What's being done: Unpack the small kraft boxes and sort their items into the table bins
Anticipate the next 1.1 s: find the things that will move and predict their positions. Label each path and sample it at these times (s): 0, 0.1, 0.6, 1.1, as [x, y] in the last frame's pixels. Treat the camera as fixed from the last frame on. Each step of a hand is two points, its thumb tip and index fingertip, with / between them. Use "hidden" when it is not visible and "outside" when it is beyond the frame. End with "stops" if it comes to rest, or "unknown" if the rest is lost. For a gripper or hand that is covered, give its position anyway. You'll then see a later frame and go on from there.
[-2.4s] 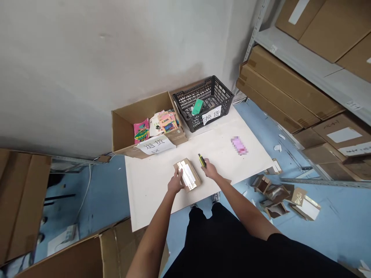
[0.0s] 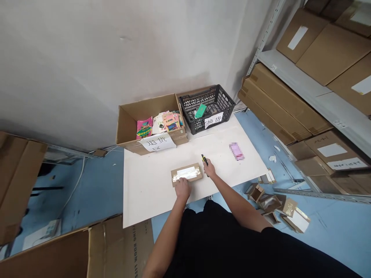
yellow and black utility knife: [205, 162] [207, 164] [206, 171] [207, 175]
left hand: [190, 185]/[186, 177] [192, 182]/[190, 171] stops
right hand: [202, 163]/[203, 161] [205, 165]/[205, 164] [202, 170]/[204, 172] [203, 173]/[205, 175]

